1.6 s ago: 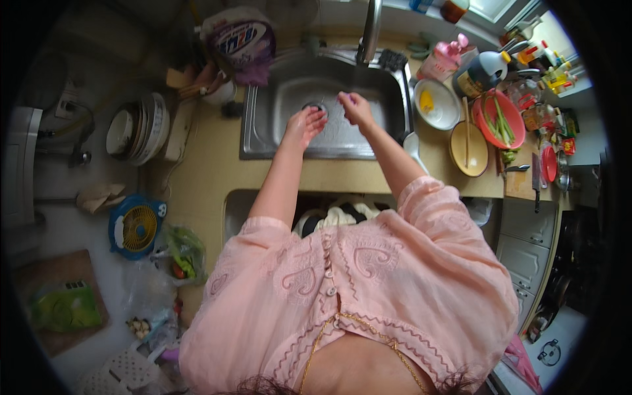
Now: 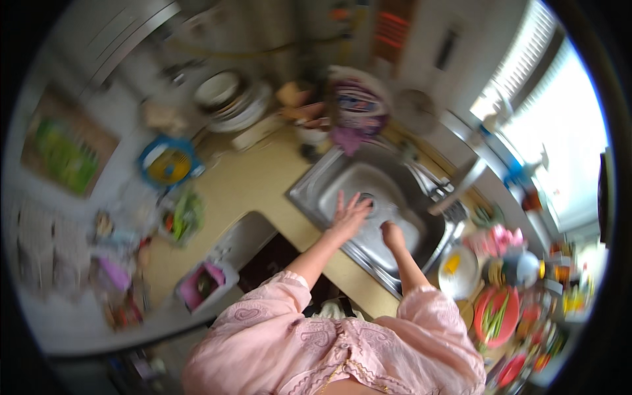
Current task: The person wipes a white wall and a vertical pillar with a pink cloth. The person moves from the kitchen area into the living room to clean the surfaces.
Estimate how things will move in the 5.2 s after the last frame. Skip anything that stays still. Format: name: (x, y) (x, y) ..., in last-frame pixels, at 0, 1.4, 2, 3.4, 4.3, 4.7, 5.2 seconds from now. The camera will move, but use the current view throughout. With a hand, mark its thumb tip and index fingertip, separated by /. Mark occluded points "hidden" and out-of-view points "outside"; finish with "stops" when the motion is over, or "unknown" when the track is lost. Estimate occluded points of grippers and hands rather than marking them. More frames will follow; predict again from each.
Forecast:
left hand: (364, 225)/(362, 211) outside outside outside outside outside outside
right hand: (381, 223)/(378, 227) (173, 387)/(174, 388) outside outside outside outside (99, 394)/(99, 394)

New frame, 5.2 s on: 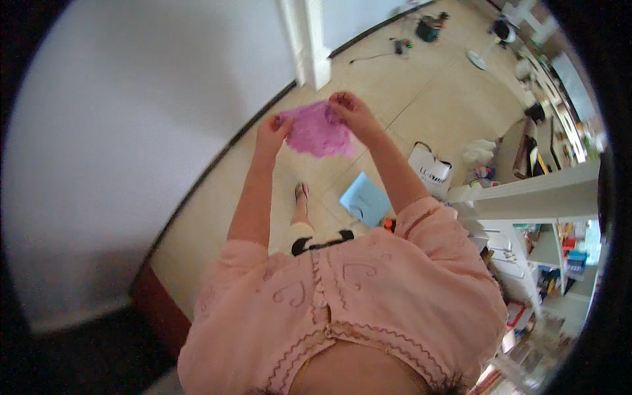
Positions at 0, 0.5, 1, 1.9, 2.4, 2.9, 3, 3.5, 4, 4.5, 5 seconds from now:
pink cleaning cloth: (316, 129) (367, 69) (420, 46) (484, 60) (503, 59) (510, 59) (508, 55) (487, 41) (483, 52) (461, 48) (442, 54)
left hand: (293, 118)/(290, 120) (362, 51)/(362, 53) (429, 32)/(428, 34) (483, 46)/(484, 47) (498, 49)/(498, 48) (503, 48)/(502, 47) (500, 45)/(499, 44) (487, 37)/(483, 37) (485, 54)/(482, 54) (465, 53)/(462, 55) (438, 52)/(435, 56)
right hand: (331, 105)/(330, 102) (394, 67)/(394, 67) (426, 55)/(418, 55) (499, 71)/(500, 76) (516, 69)/(516, 71) (519, 67)/(517, 67) (515, 61)/(513, 61) (488, 38)/(483, 39) (479, 42)/(474, 42) (454, 38)/(450, 40) (426, 42)/(418, 45)

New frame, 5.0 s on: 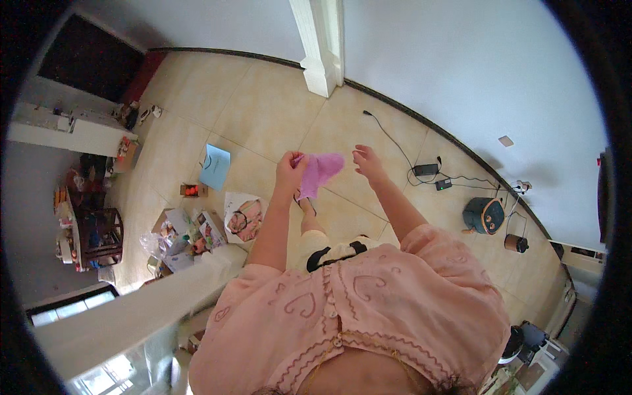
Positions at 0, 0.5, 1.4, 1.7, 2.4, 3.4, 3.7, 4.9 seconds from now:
pink cleaning cloth: (318, 171) (278, 101) (286, 69) (300, 69) (320, 59) (322, 68) (332, 70) (335, 64)
left hand: (306, 157)/(302, 156) (285, 88)/(293, 88) (282, 61)/(290, 64) (301, 63)/(309, 66) (322, 66)/(324, 61) (318, 47)/(317, 36) (314, 46)/(316, 40) unknown
right hand: (353, 153)/(354, 149) (297, 84)/(285, 91) (298, 63)/(306, 66) (313, 72)/(320, 68) (324, 71)/(324, 68) (311, 66)/(321, 64) (320, 72)/(330, 67) (333, 66)/(337, 63)

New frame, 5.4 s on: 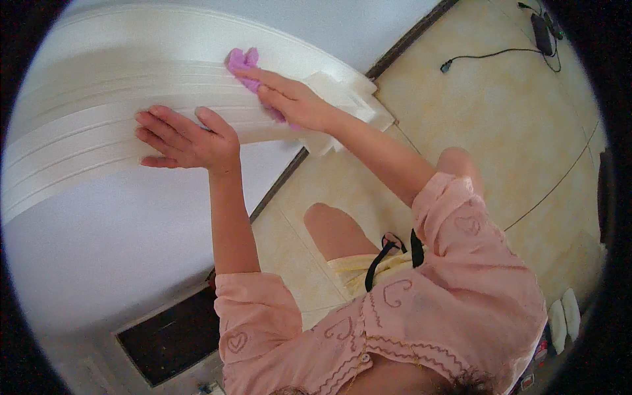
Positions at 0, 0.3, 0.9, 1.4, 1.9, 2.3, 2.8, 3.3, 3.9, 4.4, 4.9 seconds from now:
pink cleaning cloth: (251, 75) (306, 84) (282, 73) (303, 78) (329, 83) (334, 79) (256, 62) (247, 87) (245, 89) (95, 107) (64, 113)
left hand: (197, 112)/(150, 110) (196, 110)/(149, 108) (197, 106)/(152, 103) (200, 105)/(154, 102) (198, 100)/(156, 96) (203, 99)/(159, 97) (204, 99)/(163, 92) (196, 111)/(162, 104) (202, 113)/(170, 102) (260, 171)/(222, 150) unknown
right hand: (264, 90)/(246, 77) (299, 91)/(290, 80) (276, 82)/(269, 73) (292, 84)/(287, 78) (344, 60)/(317, 67) (361, 65)/(331, 55) (255, 70)/(262, 57) (261, 111)/(238, 78) (249, 99)/(237, 69) (96, 126)/(96, 92) (49, 131)/(78, 97)

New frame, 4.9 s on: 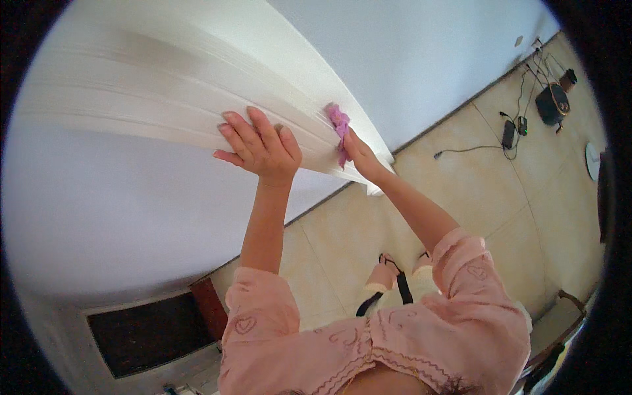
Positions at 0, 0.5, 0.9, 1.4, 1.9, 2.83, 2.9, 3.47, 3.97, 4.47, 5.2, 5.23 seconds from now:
pink cleaning cloth: (340, 128) (236, 55) (169, 22) (230, 70) (119, 31) (282, 110) (306, 130) (271, 100) (175, 44) (350, 109) (297, 164) (296, 170)
left hand: (281, 128)/(249, 108) (294, 137)/(273, 120) (236, 131)/(199, 111) (157, 112)/(108, 106) (141, 80)/(82, 86) (131, 64)/(76, 67) (128, 61)/(73, 63) (109, 71)/(68, 55) (80, 142)/(77, 44) (185, 138)/(174, 81) (242, 136)/(238, 121) (241, 137)/(236, 121)
right hand: (345, 135)/(336, 123) (252, 96)/(242, 50) (173, 64)/(159, 7) (223, 92)/(204, 45) (128, 58)/(111, 33) (287, 130)/(273, 107) (304, 145)/(289, 114) (281, 135)/(264, 88) (198, 73)/(178, 11) (404, 77)/(340, 74) (373, 134)/(356, 133) (375, 128)/(358, 127)

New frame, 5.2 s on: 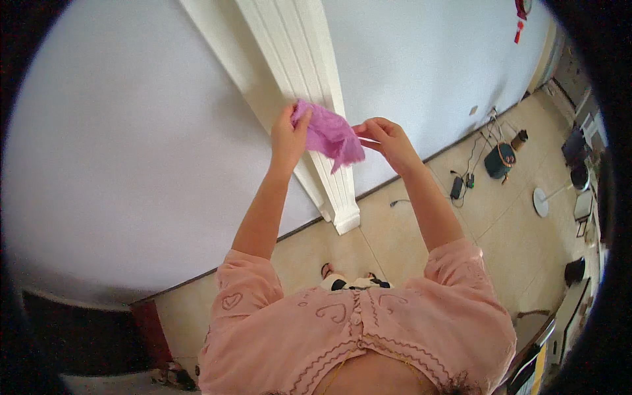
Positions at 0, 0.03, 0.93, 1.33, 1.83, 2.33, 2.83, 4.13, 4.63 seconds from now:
pink cleaning cloth: (329, 134) (328, 137) (290, 90) (277, 5) outside (296, 60) (299, 68) (296, 78) (316, 108)
left hand: (310, 111)/(304, 107) (310, 111)/(304, 106) (285, 84)/(287, 65) (296, 20)/outside (279, 0)/outside (302, 74)/(291, 47) (317, 82)/(290, 56) (302, 88)/(287, 64) (320, 117)/(309, 94)
right hand: (370, 120)/(359, 126) (371, 117)/(361, 123) (309, 86)/(301, 77) (291, 73)/(306, 35) (301, 71)/(308, 36) (307, 89)/(322, 57) (307, 89)/(314, 57) (313, 87)/(315, 59) (317, 93)/(321, 63)

